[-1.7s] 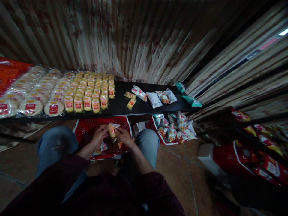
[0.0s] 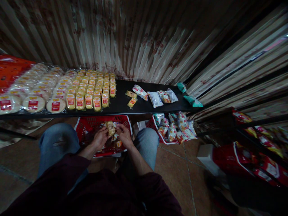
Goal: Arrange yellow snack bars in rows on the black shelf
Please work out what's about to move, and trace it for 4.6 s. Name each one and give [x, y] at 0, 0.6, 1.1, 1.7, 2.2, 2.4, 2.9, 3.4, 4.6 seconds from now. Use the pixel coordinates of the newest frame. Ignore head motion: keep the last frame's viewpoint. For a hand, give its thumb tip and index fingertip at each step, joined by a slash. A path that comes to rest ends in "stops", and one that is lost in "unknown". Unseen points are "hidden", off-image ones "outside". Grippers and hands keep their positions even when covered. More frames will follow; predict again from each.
yellow snack bar with red label: [111, 128] [109, 128] [112, 126] [116, 124] [118, 119] [118, 112] [118, 101] [116, 97] [114, 95]
left hand: [109, 130]/[109, 126] [109, 130]/[109, 126] [112, 129]/[110, 128] [113, 132]/[114, 125] [113, 128]/[116, 120] [113, 121]/[116, 114] [116, 110]/[117, 104] [117, 105]/[118, 100] [118, 102]/[118, 97]
right hand: [117, 127]/[115, 126] [115, 127]/[114, 126] [112, 131]/[113, 129] [117, 128]/[117, 123] [118, 123]/[118, 117] [118, 116]/[118, 112] [119, 104]/[118, 100] [118, 100]/[117, 96] [116, 98]/[116, 95]

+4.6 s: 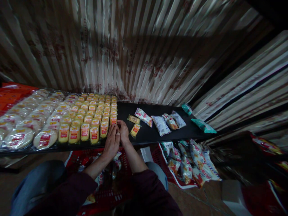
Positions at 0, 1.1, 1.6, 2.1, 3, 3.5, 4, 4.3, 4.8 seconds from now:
yellow snack bar with red label: hidden hidden hidden hidden [117, 165] [117, 161] [117, 163] [114, 164] [112, 161]
left hand: [118, 133]/[118, 126] [119, 147]/[121, 138] [114, 180]/[116, 175] [114, 192]/[116, 185] [110, 171]/[110, 166] [112, 170]/[111, 166] [110, 167]/[109, 163] [106, 161]/[106, 157] [106, 162]/[105, 157]
right hand: [116, 125]/[116, 122] [120, 139]/[117, 135] [116, 176]/[114, 173] [116, 190]/[116, 186] [123, 162]/[123, 153] [122, 163]/[121, 150] [123, 158]/[122, 154] [120, 166]/[120, 160] [115, 172]/[119, 164]

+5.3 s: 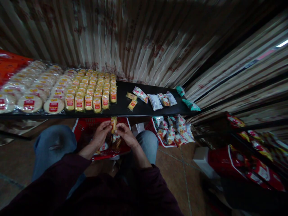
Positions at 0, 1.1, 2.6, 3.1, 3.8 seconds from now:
yellow snack bar with red label: [113, 125] [110, 126] [116, 123] [117, 119] [119, 104]
left hand: [113, 127]/[111, 122] [109, 127]/[110, 124] [114, 128]/[115, 123] [114, 127]/[115, 120] [115, 117]/[119, 108]
right hand: [115, 131]/[116, 127] [117, 128]/[116, 125] [118, 125]/[118, 121] [120, 120]/[119, 116] [117, 109]/[119, 103]

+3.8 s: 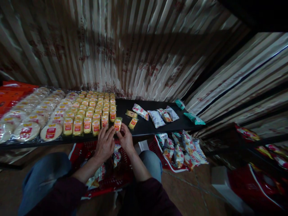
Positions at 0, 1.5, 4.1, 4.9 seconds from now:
yellow snack bar with red label: [117, 125] [113, 120] stops
yellow snack bar with red label: hidden hidden [110, 152] [107, 161]
left hand: [113, 140]/[118, 130] [113, 135]/[114, 126] [110, 157]/[107, 157] [105, 161]/[104, 160]
right hand: [116, 131]/[118, 123] [115, 125]/[115, 120] [111, 159]/[115, 147] [113, 154]/[113, 152]

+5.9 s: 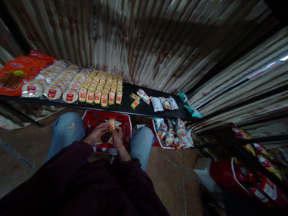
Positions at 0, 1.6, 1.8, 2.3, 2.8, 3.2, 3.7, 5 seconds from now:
yellow snack bar with red label: [112, 125] [108, 125] [108, 125] [107, 125] [110, 124] [113, 124] [121, 114] [121, 99]
left hand: [109, 128]/[109, 124] [106, 127]/[106, 124] [106, 127]/[106, 124] [106, 128]/[107, 123] [110, 126]/[109, 125] [111, 126]/[111, 125] [117, 119]/[119, 116] [116, 106]/[121, 98]
right hand: [112, 130]/[116, 128] [114, 127]/[113, 125] [113, 128]/[113, 125] [113, 127]/[111, 125] [110, 128]/[112, 126] [113, 128]/[113, 124] [121, 117]/[122, 113] [122, 101]/[122, 98]

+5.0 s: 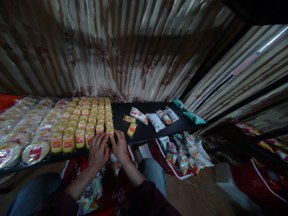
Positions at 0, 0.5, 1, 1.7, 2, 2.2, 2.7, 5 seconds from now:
left hand: [105, 145]/[110, 133] [108, 145]/[110, 135] [107, 145]/[110, 135] [108, 146]/[110, 136] [110, 145]/[110, 135] [109, 145]/[109, 134] [110, 145]/[109, 133] [109, 169]/[112, 163]
right hand: [112, 135]/[112, 130] [112, 135]/[112, 130] [116, 132]/[114, 128] [112, 124]/[112, 119] [115, 123]/[115, 118] [113, 124]/[113, 118] [113, 124]/[113, 119] [108, 165]/[109, 164]

